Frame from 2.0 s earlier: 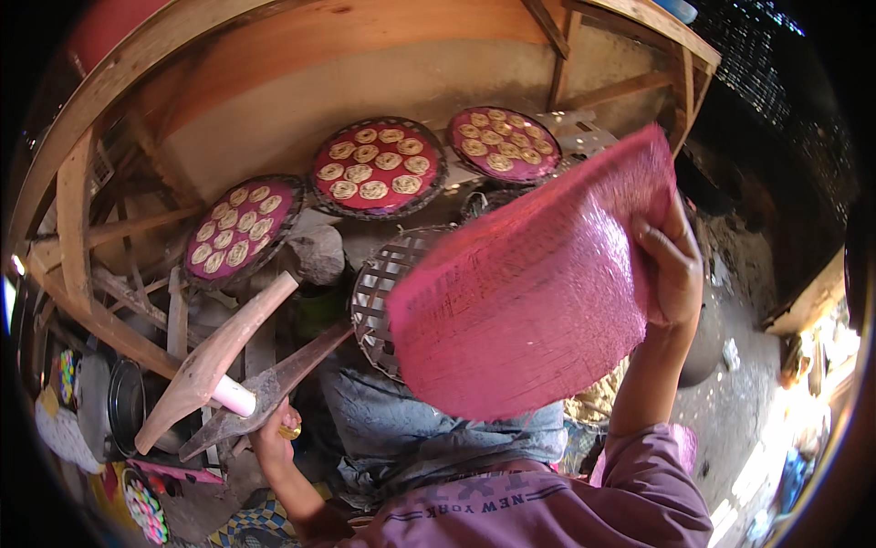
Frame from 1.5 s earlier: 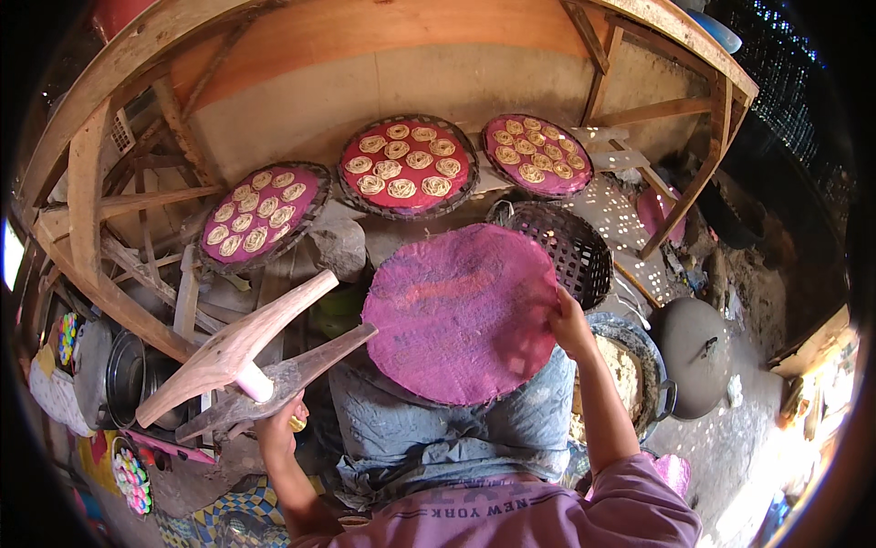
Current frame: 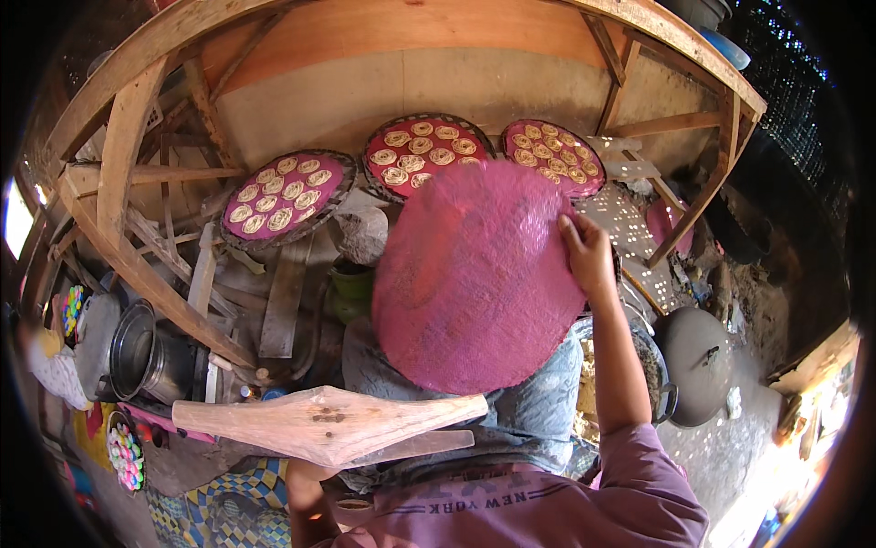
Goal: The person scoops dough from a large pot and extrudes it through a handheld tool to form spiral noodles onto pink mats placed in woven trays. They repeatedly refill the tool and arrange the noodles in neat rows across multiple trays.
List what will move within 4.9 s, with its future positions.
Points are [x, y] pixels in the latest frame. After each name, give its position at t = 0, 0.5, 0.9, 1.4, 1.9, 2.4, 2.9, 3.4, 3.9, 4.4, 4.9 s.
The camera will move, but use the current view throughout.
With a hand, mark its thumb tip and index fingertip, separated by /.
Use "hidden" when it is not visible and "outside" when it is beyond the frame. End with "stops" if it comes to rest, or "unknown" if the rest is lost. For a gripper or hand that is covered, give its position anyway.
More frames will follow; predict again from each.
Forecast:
round pink mat: [479, 274] [477, 299] [480, 290] [480, 303] [489, 299] stops
wooden dough press: [331, 427] [356, 423] [455, 368] [659, 333] [510, 378] [532, 400] [575, 416] [553, 325] [492, 296] [504, 305] [505, 290]
left hand: [351, 450]/[347, 416] [371, 450]/[372, 417] [441, 428]/[456, 380] [461, 394]/[463, 363] [417, 314]/[455, 260] [433, 271]/[507, 229] [579, 277]/[639, 265] [465, 187]/[521, 196] [366, 212]/[403, 202] [381, 218]/[412, 211] [381, 223]/[398, 214]
right hand: [560, 222]/[555, 225] [550, 267]/[567, 247] [564, 415]/[502, 423] [692, 401]/[618, 367] [580, 442]/[517, 431] [576, 435]/[497, 446] [603, 438]/[524, 433] [620, 339]/[551, 375] [552, 299]/[527, 327] [576, 302]/[559, 355] [550, 295]/[505, 322]

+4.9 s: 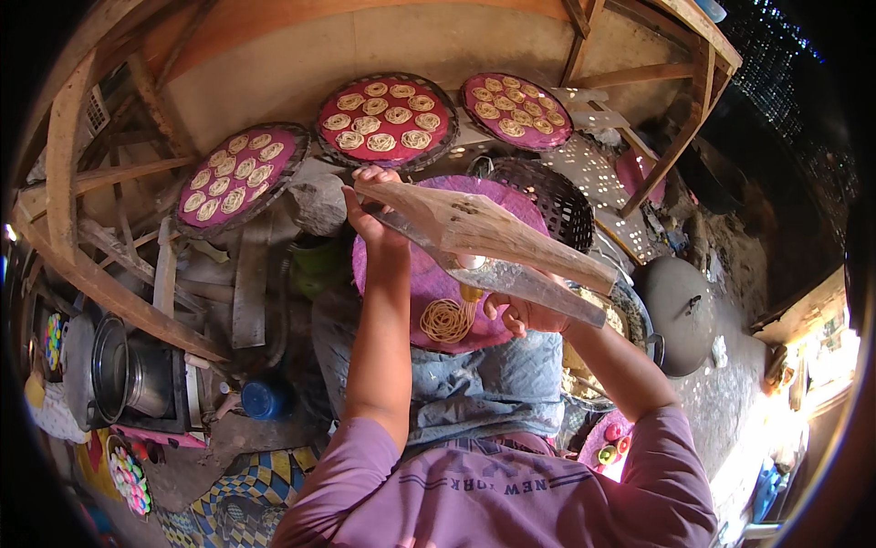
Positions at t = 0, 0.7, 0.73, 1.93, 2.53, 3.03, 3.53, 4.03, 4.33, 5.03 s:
round pink mat: [454, 263] [454, 263] [454, 263] [480, 224] [580, 229] [568, 230] stops
wooden dough press: [476, 247] [410, 254] [421, 248] hidden hidden hidden hidden hidden hidden hidden
woven bamboo tray: hidden hidden hidden [486, 223] [578, 231] hidden hidden hidden hidden hidden
large aluminium pot with water: hidden hidden hidden [441, 260] [435, 268] [444, 276] [444, 272] [196, 429] outside outside
left hand: [335, 189]/[353, 176] [215, 171]/[243, 168] [223, 159]/[258, 157] [402, 277]/[394, 254] [343, 291]/[341, 288] [358, 271]/[374, 291] [321, 292]/[348, 301] unknown
right hand: [526, 249]/[479, 281] [452, 264]/[442, 257] [478, 256]/[452, 262] [565, 225]/[550, 229] [612, 257]/[605, 258] [511, 242]/[505, 248] [536, 210]/[531, 202] [397, 39]/[372, 63] [154, 461]/[166, 450] outside

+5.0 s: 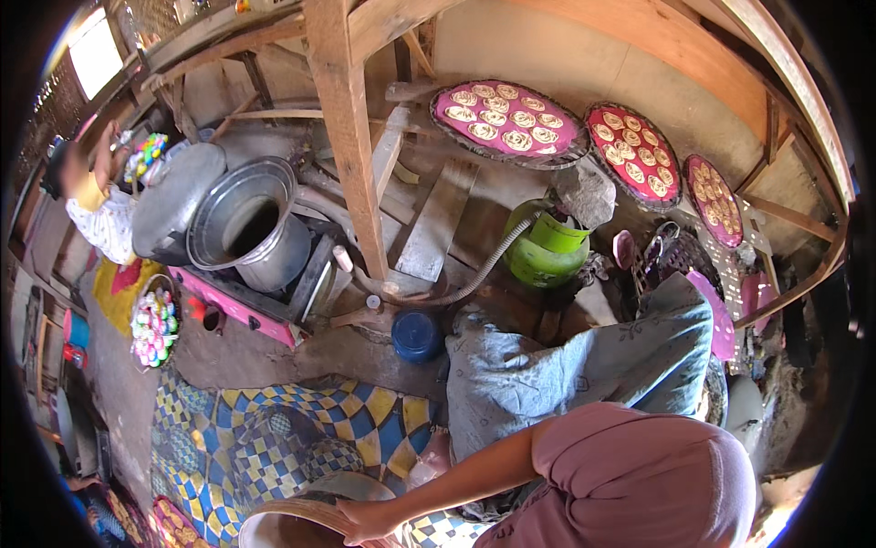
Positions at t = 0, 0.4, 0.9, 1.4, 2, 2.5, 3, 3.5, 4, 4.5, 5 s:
white plastic bucket of colourful moulds: hidden hidden hidden hidden hidden hidden hidden outside outside [802, 364] [616, 318]
left hand: [260, 438]/[262, 429] [287, 371]/[268, 363] [525, 263]/[509, 232] [678, 295]/[694, 283] [644, 355]/[646, 342] [629, 298]/[622, 284] [579, 309]/[571, 302] [617, 310]/[610, 309] [609, 324]/[601, 318] [592, 356]/[586, 347] [578, 358]/[571, 350]
right hand: [337, 519]/[341, 506] [348, 476]/[349, 465] [717, 304]/[713, 291] [694, 480]/[689, 481] [717, 433]/[712, 433] [727, 350]/[723, 348] [735, 403]/[739, 399] outside outside [771, 430]/[775, 426] [606, 362]/[602, 358]

